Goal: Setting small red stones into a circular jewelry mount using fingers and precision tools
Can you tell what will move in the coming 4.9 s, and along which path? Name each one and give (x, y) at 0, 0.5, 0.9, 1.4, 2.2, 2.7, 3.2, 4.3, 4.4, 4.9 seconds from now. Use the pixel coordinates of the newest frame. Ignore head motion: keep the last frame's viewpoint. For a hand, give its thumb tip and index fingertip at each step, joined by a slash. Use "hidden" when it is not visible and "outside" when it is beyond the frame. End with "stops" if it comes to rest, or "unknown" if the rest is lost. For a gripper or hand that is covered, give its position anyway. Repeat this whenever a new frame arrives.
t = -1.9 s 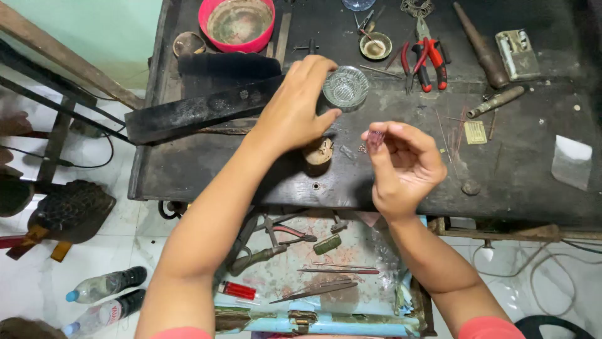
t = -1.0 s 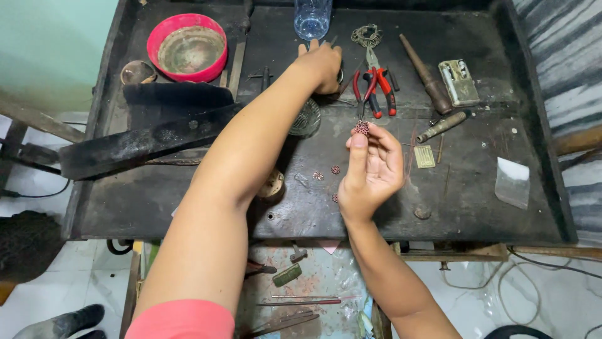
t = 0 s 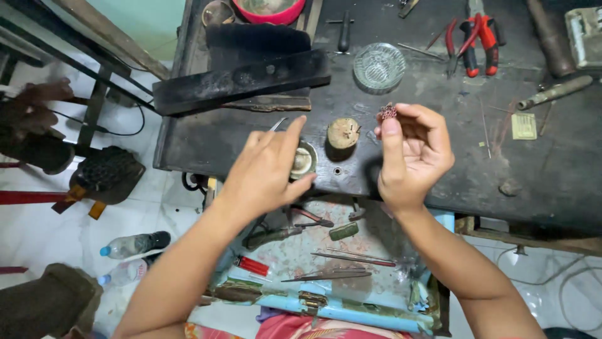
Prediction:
small round jewelry mount with red stones: (387, 113) (354, 160) (343, 167) (345, 166) (379, 154) (379, 153) (375, 155) (365, 158) (363, 159) (355, 163)
small green cup with pale inside: (300, 161) (309, 170) (309, 170) (309, 170) (304, 154) (308, 158) (310, 161) (306, 166) (306, 166) (304, 173)
thin red-handled applicator stick: hidden (291, 158) (286, 156) (274, 149) (278, 135) (282, 125) stops
left hand: (308, 179)/(301, 117) (288, 168)/(284, 156) (284, 165)/(286, 162) (274, 160)/(272, 161) (316, 168)/(294, 137) (321, 170)/(298, 140) (322, 172)/(301, 147) (317, 177)/(299, 150) (317, 178)/(299, 152) (314, 186)/(298, 159)
right hand: (389, 118)/(401, 107) (360, 164)/(365, 155) (348, 172)/(352, 161) (343, 174)/(352, 159) (375, 162)/(387, 147) (375, 161)/(387, 146) (371, 162)/(383, 148) (363, 166)/(372, 153) (363, 167)/(373, 153) (354, 170)/(362, 155)

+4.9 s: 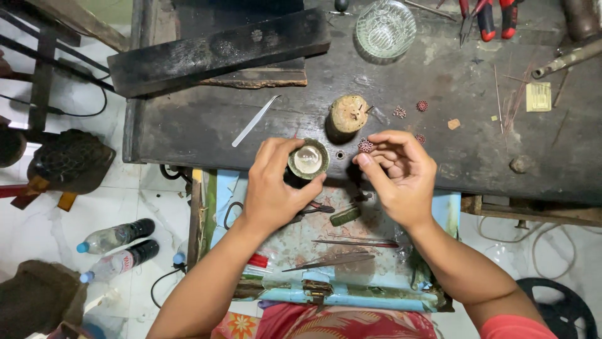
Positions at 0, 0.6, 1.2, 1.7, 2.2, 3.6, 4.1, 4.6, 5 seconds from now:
small round jewelry mount with red stones: (366, 146) (355, 152) (352, 154) (350, 157) (345, 153) (345, 154) (343, 155) (343, 155) (342, 166)
thin red-handled applicator stick: (296, 129) (296, 129) (278, 128) (295, 152) (300, 152) (299, 154) (300, 155) (301, 154) (304, 176)
left hand: (321, 174)/(301, 144) (325, 174)/(302, 147) (265, 142)/(273, 138) (283, 153)/(284, 150) (287, 155)/(288, 154) (288, 157)/(289, 155) (290, 158)/(291, 157) (289, 158)/(291, 157) (295, 176)/(297, 176)
right hand: (365, 154)/(374, 137) (354, 160)/(361, 142) (351, 163)/(357, 146) (349, 165)/(356, 149) (349, 157)/(350, 145) (349, 158)/(352, 146) (346, 158)/(348, 146) (344, 159)/(348, 148) (343, 169)/(345, 159)

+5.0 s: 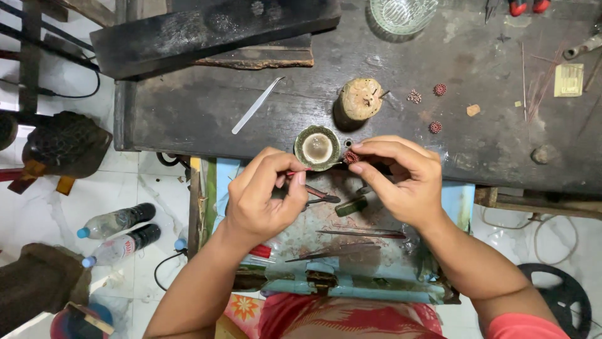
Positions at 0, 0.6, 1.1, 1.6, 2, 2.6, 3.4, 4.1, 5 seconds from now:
small round jewelry mount with red stones: (352, 157) (348, 164) (347, 164) (346, 164) (346, 164) (347, 163) (357, 146) (355, 154) (351, 159)
thin red-handled applicator stick: (310, 169) (321, 172) (321, 171) (322, 171) (322, 171) (324, 171) (304, 148) (312, 165) (321, 167)
left hand: (301, 170)/(303, 169) (307, 174)/(309, 175) (308, 172)/(310, 175) (308, 171)/(312, 174) (307, 171)/(313, 175) (306, 174)/(312, 178) (291, 152)/(291, 152) (302, 166)/(304, 165) (308, 168)/(312, 170)
right hand: (352, 160)/(355, 150) (348, 167)/(349, 156) (348, 167)/(348, 157) (348, 167)/(349, 156) (348, 167)/(349, 156) (346, 168)/(348, 157) (358, 151)/(366, 141) (352, 160)/(361, 151) (349, 164)/(356, 155)

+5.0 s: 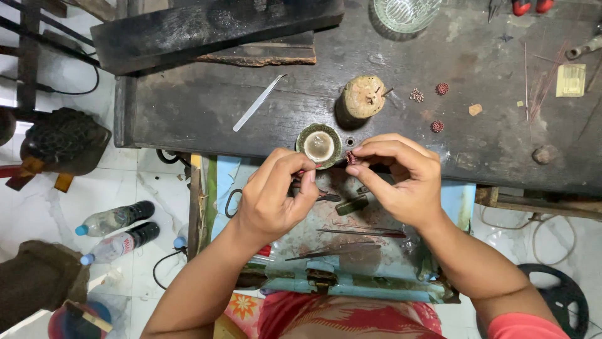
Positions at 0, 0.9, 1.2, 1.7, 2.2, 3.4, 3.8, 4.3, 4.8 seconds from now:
small round jewelry mount with red stones: (352, 158) (351, 159) (351, 159) (362, 145) (366, 140) (362, 142) (360, 151) (353, 163) (351, 164)
thin red-handled applicator stick: (323, 166) (324, 165) (324, 166) (309, 149) (307, 142) (309, 145) (309, 160) (323, 171) (326, 170)
left hand: (309, 167)/(313, 168) (308, 167)/(314, 168) (309, 168)/(315, 169) (299, 151)/(299, 151) (292, 145)/(293, 144) (296, 146)/(298, 146) (299, 161)/(301, 161) (310, 172)/(312, 171) (310, 171)/(314, 171)
right hand: (350, 163)/(358, 154) (349, 163)/(355, 156) (349, 164)/(355, 155) (360, 149)/(364, 139) (365, 142)/(370, 132) (366, 140)/(365, 135) (366, 148)/(362, 145) (362, 158)/(353, 157) (360, 160)/(350, 159)

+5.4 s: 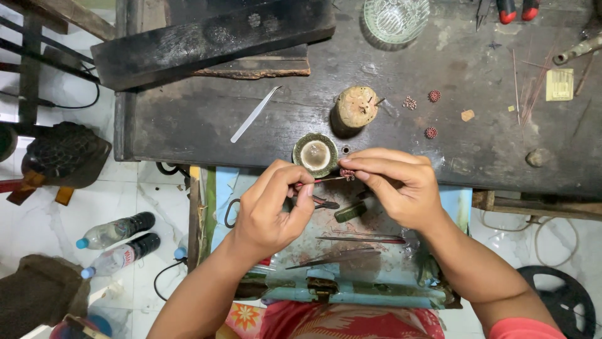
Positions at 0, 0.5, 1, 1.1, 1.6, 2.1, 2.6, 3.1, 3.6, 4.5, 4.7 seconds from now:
small round jewelry mount with red stones: (347, 173) (348, 173) (349, 166) (351, 158) (351, 155) (348, 158) (346, 164) (345, 165) (344, 165) (354, 166) (356, 166)
thin red-handled applicator stick: (322, 180) (321, 180) (302, 165) (304, 155) (303, 156) (305, 159) (319, 171) (319, 171) (320, 171) (302, 157) (308, 158)
left hand: (308, 182)/(312, 181) (307, 182)/(311, 183) (292, 165)/(292, 165) (289, 158)/(290, 158) (289, 158)/(290, 158) (291, 161)/(292, 162) (304, 177)/(310, 175) (306, 175)/(311, 173) (306, 176)/(311, 174) (294, 158)/(292, 160) (298, 159)/(296, 159)
right hand: (355, 169)/(345, 168) (355, 170)/(345, 167) (355, 162)/(348, 159) (356, 158)/(352, 151) (355, 156)/(359, 151) (352, 160)/(357, 154) (350, 166)/(353, 159) (348, 168)/(351, 161) (348, 168)/(352, 162) (355, 169)/(357, 162) (357, 171)/(362, 162)

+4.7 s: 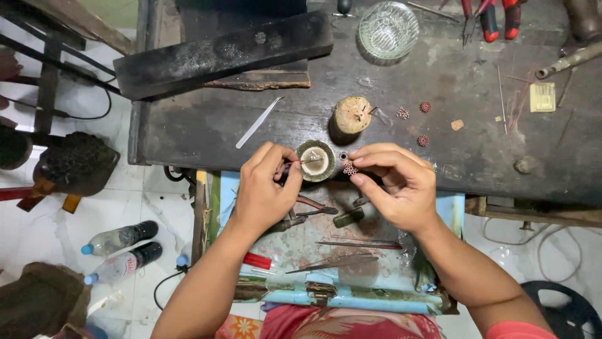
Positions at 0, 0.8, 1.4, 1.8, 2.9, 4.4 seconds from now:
small round jewelry mount with red stones: (350, 169) (331, 174) (286, 93) (257, 40) (259, 37) (277, 38)
left hand: (297, 163)/(295, 163) (329, 182)/(322, 175) (285, 143)/(281, 139) (258, 50)/(250, 48) (262, 48)/(252, 43) (278, 47)/(273, 42)
right hand: (350, 173)/(355, 164) (336, 181)/(349, 171) (340, 177)/(348, 164) (359, 162)/(367, 152) (375, 150)/(385, 139) (383, 142)/(395, 127)

